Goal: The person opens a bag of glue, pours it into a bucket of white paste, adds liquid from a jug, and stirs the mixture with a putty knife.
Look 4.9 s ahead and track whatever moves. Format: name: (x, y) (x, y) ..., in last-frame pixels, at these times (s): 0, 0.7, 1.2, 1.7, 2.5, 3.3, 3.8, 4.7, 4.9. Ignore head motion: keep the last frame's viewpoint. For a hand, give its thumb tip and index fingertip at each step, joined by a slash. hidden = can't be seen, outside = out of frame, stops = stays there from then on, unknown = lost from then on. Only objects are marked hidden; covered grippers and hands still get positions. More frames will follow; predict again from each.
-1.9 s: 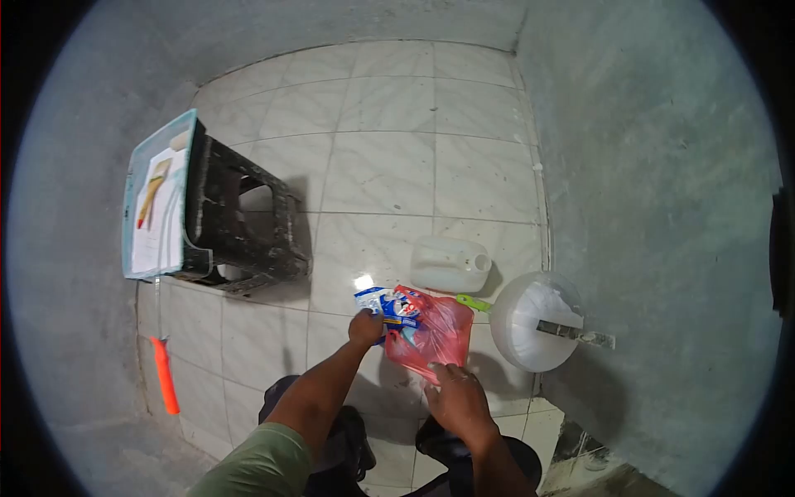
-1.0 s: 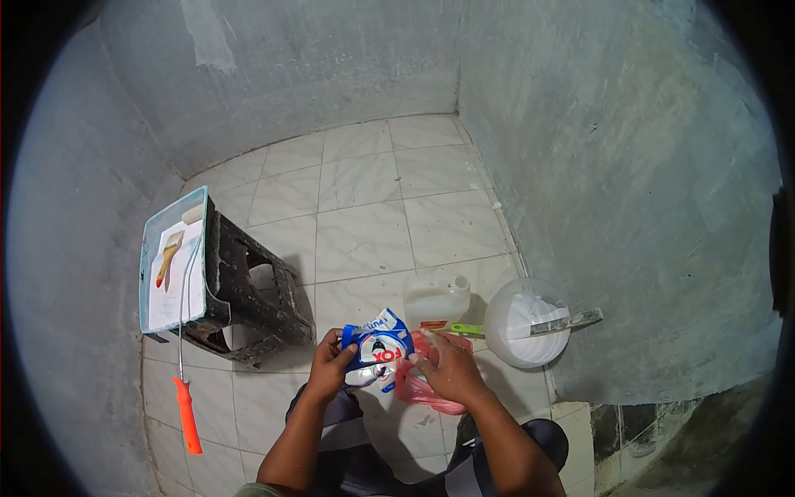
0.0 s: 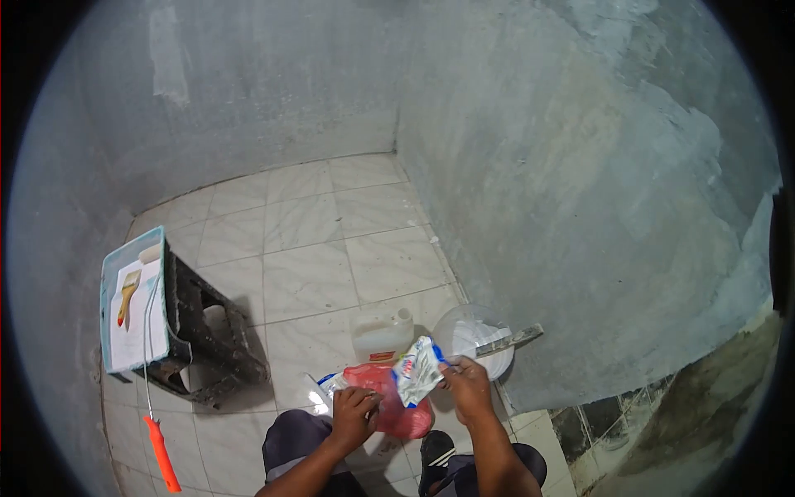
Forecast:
blue and white glue bag: (419, 370) (409, 397) (409, 405) (399, 391) (381, 366) (379, 368) (398, 381) (407, 385) (407, 383)
left hand: (378, 410)/(383, 398) (400, 408)/(396, 397) (377, 407)/(379, 412) (355, 387)/(369, 381) (339, 372)/(349, 373) (336, 372)/(350, 374) (365, 383)/(361, 375) (392, 401)/(390, 395) (389, 397)/(389, 393)
right hand: (442, 365)/(443, 362) (415, 391)/(419, 367) (436, 361)/(437, 365) (437, 356)/(440, 370) (430, 363)/(429, 369) (425, 374)/(424, 365) (434, 371)/(434, 355) (427, 377)/(423, 371) (427, 381)/(423, 376)

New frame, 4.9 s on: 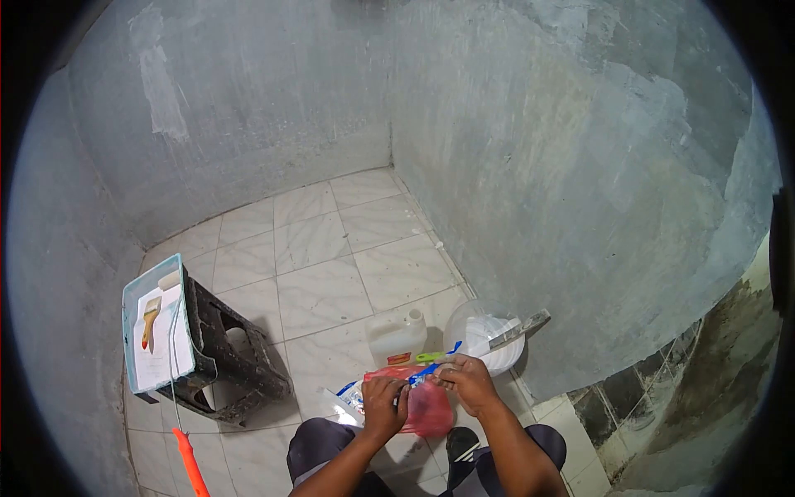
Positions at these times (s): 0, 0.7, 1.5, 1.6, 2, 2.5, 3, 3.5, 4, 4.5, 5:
blue and white glue bag: (421, 373) (435, 362) (397, 353) (403, 350) (418, 359) (433, 324) (462, 309) (459, 305) (462, 303) (465, 306) (460, 302)
left hand: (406, 388)/(405, 384) (410, 403)/(399, 391) (369, 354)/(377, 344) (381, 355)/(388, 342) (414, 364)/(407, 352) (427, 330)/(418, 307) (460, 325)/(456, 299) (452, 332)/(451, 313) (451, 321)/(449, 302) (459, 332)/(454, 314) (446, 304)/(441, 299)
right hand: (440, 368)/(435, 364) (438, 365)/(444, 365) (414, 388)/(414, 368) (418, 387)/(416, 370) (419, 373)/(419, 365) (438, 339)/(426, 330) (463, 321)/(453, 314) (473, 308)/(464, 302) (452, 310)/(448, 305) (467, 299)/(464, 296) (461, 303)/(455, 304)

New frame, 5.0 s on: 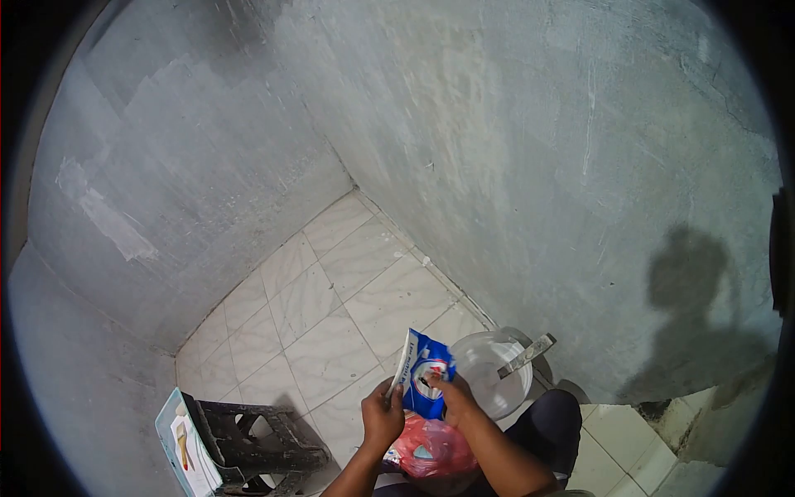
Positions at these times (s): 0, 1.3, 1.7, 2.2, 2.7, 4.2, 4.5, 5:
blue and white glue bag: (425, 374) (444, 380) (432, 396) (433, 396) (442, 388) (452, 392) (449, 388) (457, 392)
left hand: (403, 389)/(400, 381) (440, 386)/(446, 395) (436, 406)/(434, 420) (432, 425)/(436, 434) (444, 406)/(435, 384) (433, 416)/(437, 413) (429, 401)/(423, 381) (435, 414)/(427, 386)
right hand: (427, 374)/(427, 369) (453, 390)/(443, 385) (454, 390)/(446, 385) (466, 382)/(458, 377) (441, 399)/(439, 394) (471, 374)/(465, 370) (443, 395)/(437, 392) (446, 395)/(441, 393)

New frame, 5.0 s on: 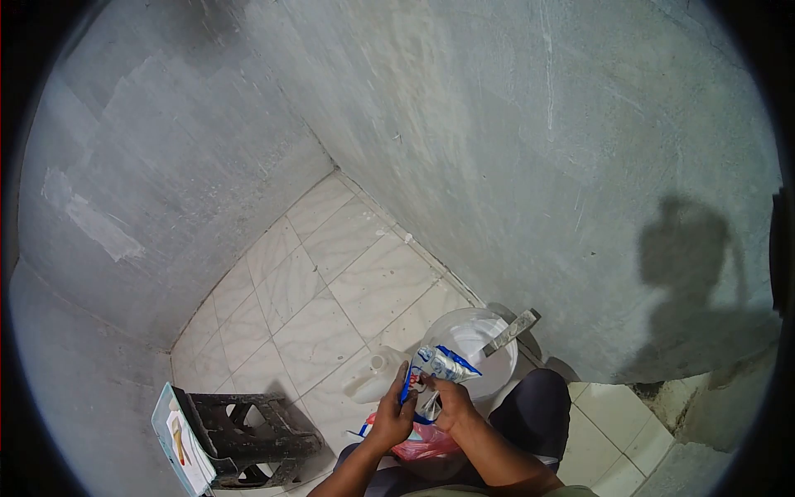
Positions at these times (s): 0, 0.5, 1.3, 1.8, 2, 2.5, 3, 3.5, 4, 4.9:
blue and white glue bag: (436, 373) (439, 378) (425, 359) (423, 372) (428, 358) (418, 354) (413, 346) (418, 347) (428, 355) (451, 368)
left hand: (414, 396)/(404, 366) (423, 401)/(413, 372) (417, 386)/(406, 351) (408, 384)/(405, 357) (407, 383)/(415, 371) (402, 384)/(389, 372) (421, 368)/(425, 377) (422, 380)/(425, 370) (429, 389)/(431, 375) (434, 399)/(436, 370)
right hand: (425, 375)/(421, 373) (441, 363)/(439, 359) (437, 376)/(425, 367) (437, 377)/(435, 364) (444, 376)/(437, 372) (441, 379)/(437, 369) (426, 388)/(418, 379) (430, 382)/(424, 373) (442, 365)/(432, 359) (445, 357)/(443, 363)

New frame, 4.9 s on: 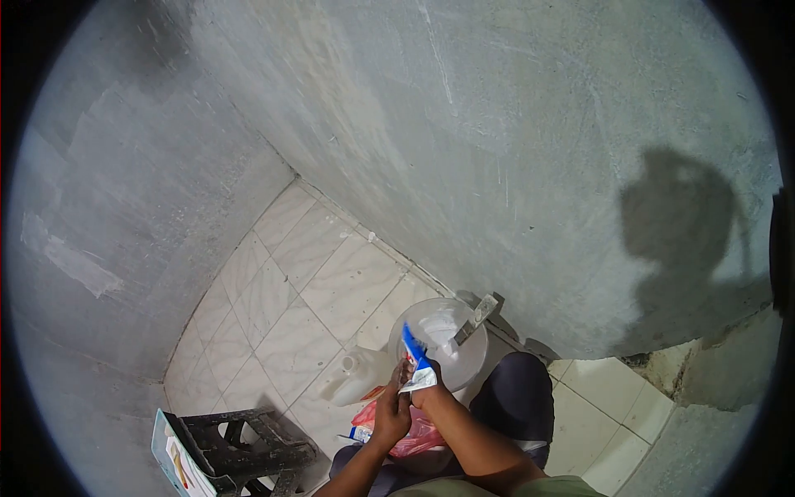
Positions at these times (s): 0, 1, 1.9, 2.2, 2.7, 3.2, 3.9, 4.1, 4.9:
blue and white glue bag: (417, 362) (413, 372) (458, 358) (440, 356) (443, 356) (456, 361) (432, 360) (435, 360) (460, 356)
red plastic bag: (414, 430) (414, 430) (361, 432) (373, 440) (383, 438) stops
left hand: (404, 395)/(401, 365) (407, 377)/(410, 358) (365, 465)/(365, 453) (368, 473)/(368, 461) (390, 478)/(392, 471) (392, 480)/(392, 468) (385, 480)/(390, 469) stops
right hand: (411, 351)/(410, 357) (405, 347)/(398, 351) (452, 363)/(458, 359) (439, 356)/(443, 349) (435, 356)/(439, 347) (423, 348)/(440, 340) (418, 354)/(426, 349) (419, 352)/(429, 349) (445, 348)/(452, 337)

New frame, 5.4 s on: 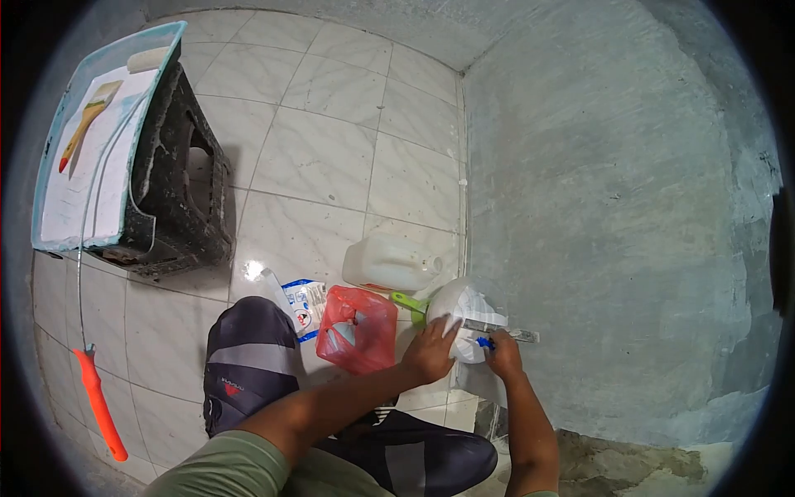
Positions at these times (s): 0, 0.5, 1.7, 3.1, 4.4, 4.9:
blue and white glue bag: (487, 344) (490, 343) (487, 376) (351, 315) (376, 355) (400, 406)
red plastic bag: (358, 329) (358, 329) (359, 335) (368, 318) (362, 366) (362, 366)
left hand: (455, 359)/(461, 324) (459, 346)/(455, 310) (337, 342)/(333, 322) (330, 357)/(328, 355) (358, 356)/(374, 350) (400, 397)/(406, 389)
right hand: (487, 349)/(490, 340) (482, 348)/(481, 348) (504, 366)/(505, 363) (343, 315)/(354, 308) (387, 359)/(391, 337) (418, 403)/(417, 395)

